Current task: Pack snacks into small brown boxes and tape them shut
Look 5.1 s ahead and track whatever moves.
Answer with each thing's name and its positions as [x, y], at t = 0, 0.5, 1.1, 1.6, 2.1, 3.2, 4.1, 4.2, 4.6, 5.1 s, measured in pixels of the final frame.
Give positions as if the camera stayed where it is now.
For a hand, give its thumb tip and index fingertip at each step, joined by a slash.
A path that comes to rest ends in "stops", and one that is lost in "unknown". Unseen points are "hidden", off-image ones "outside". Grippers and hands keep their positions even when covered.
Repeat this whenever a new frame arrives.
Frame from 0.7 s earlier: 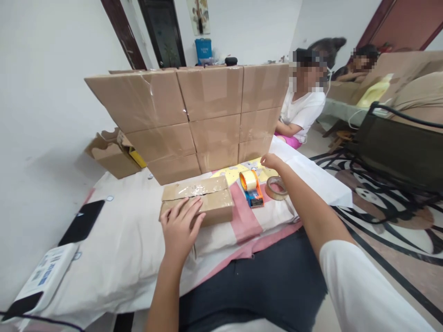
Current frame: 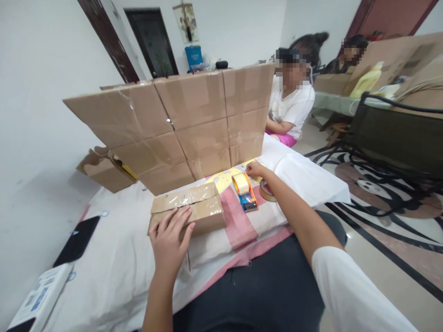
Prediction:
small white label sticker: hidden hidden [257, 166] [255, 173] [236, 194] [217, 212] [215, 219] stops
left hand: [190, 223]/[192, 211] [191, 222]/[193, 210] [189, 220]/[191, 208] [189, 220]/[190, 209] [183, 221]/[185, 211] [182, 222]/[182, 213] [216, 222]/[196, 216] stops
right hand: [245, 175]/[247, 173] [244, 174]/[245, 170] [257, 169]/[255, 171] [254, 174]/[255, 176] [236, 196]/[238, 198] [218, 215]/[219, 210] [213, 219]/[220, 210] stops

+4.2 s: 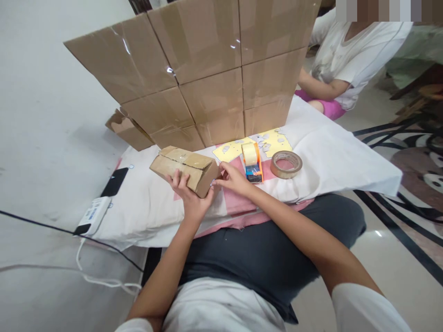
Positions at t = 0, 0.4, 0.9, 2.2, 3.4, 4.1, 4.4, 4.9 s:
small taped brown box: [185, 170] [185, 171] [186, 173] [183, 174] [186, 173] [189, 171] [211, 132] [328, 114]
left hand: [214, 187]/[190, 177] [212, 186]/[191, 177] [213, 187]/[190, 179] [214, 186]/[190, 177] [212, 186]/[193, 180] [209, 185]/[188, 179] [231, 156]/[211, 139] [346, 131]/[345, 105]
right hand: [211, 184]/[220, 177] [211, 181]/[221, 177] [212, 182]/[219, 177] [211, 186]/[219, 178] [212, 187]/[219, 177] [214, 186]/[218, 178] [241, 154]/[245, 145] [349, 127]/[359, 130]

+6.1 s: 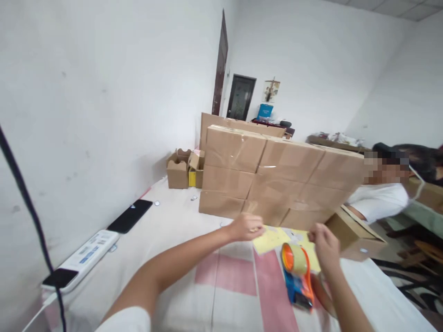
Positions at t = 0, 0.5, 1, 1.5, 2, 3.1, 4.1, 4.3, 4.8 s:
small brown box with notched flaps: [178, 170] [177, 162] [173, 161] [159, 156] [192, 236] [234, 288] [234, 283] [234, 282] [236, 287]
yellow snack box: [192, 178] [192, 168] [192, 162] [185, 182] [256, 192] [237, 280] [235, 271] stops
left hand: [266, 230]/[258, 233] [186, 175]/[168, 167] [181, 177]/[161, 170] [166, 178]/[137, 166] [163, 271]/[152, 220] [199, 311]/[199, 249] [200, 305]/[195, 253] [199, 303]/[196, 253] [202, 309]/[203, 257]
right hand: [314, 226]/[312, 238] [183, 185]/[186, 178] [187, 171]/[193, 168] [197, 182]/[198, 174] [311, 231]/[313, 207] [280, 304]/[265, 285] [265, 280]/[257, 267] [260, 280]/[256, 267] [262, 275]/[258, 267]

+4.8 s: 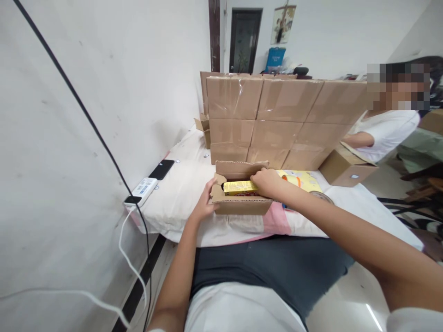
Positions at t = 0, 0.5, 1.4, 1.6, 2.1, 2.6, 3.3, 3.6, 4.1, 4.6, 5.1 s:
yellow snack box: [240, 187] [240, 185] [239, 179] [239, 181] [239, 182] [242, 183] [252, 180] [252, 180] hidden hidden hidden
orange and blue tape dispenser: [291, 183] [291, 183] [291, 183] [291, 183] [291, 183] [291, 183] [291, 183] [291, 183] [291, 183] [287, 191] [296, 192]
left hand: [220, 204]/[217, 179] [220, 200]/[227, 188] [222, 191]/[218, 170] [224, 193]/[219, 171] [224, 191]/[219, 173] [224, 190]/[221, 174] [220, 187]/[219, 174] [219, 179]/[215, 169] [235, 189]/[237, 180] [239, 196]/[239, 180] [282, 191]/[280, 177]
right hand: [260, 185]/[258, 184] [257, 185]/[258, 184] [256, 183]/[255, 179] [255, 182]/[254, 181] [256, 186]/[253, 182] [259, 186]/[256, 183] [274, 168]/[269, 161] [279, 173]/[276, 165] [279, 176]/[272, 172] [285, 187]/[291, 184] [307, 191]/[302, 183]

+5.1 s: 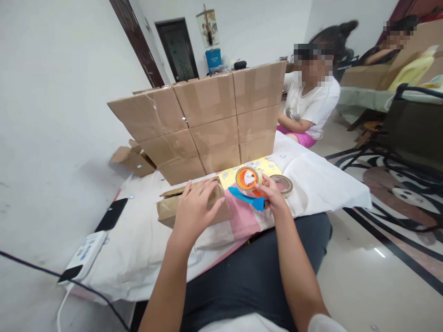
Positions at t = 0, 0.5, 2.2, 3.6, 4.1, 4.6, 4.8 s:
orange and blue tape dispenser: [248, 186] [260, 201] [257, 193] [248, 194] [250, 195] [241, 198] [238, 199]
left hand: [222, 198]/[219, 182] [252, 179]/[253, 170] [179, 270]/[186, 269] unknown
right hand: [254, 184]/[252, 175] [277, 188]/[254, 184] [274, 173]/[263, 175] [255, 178]/[252, 178] [255, 180]/[253, 177] unknown

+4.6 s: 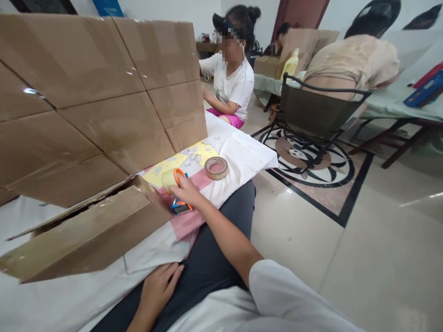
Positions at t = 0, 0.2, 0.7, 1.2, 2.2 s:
left hand: [182, 269]/[182, 271] [183, 269]/[183, 271] [184, 270]/[182, 270] [184, 269]/[183, 278] [189, 211]/[180, 201]

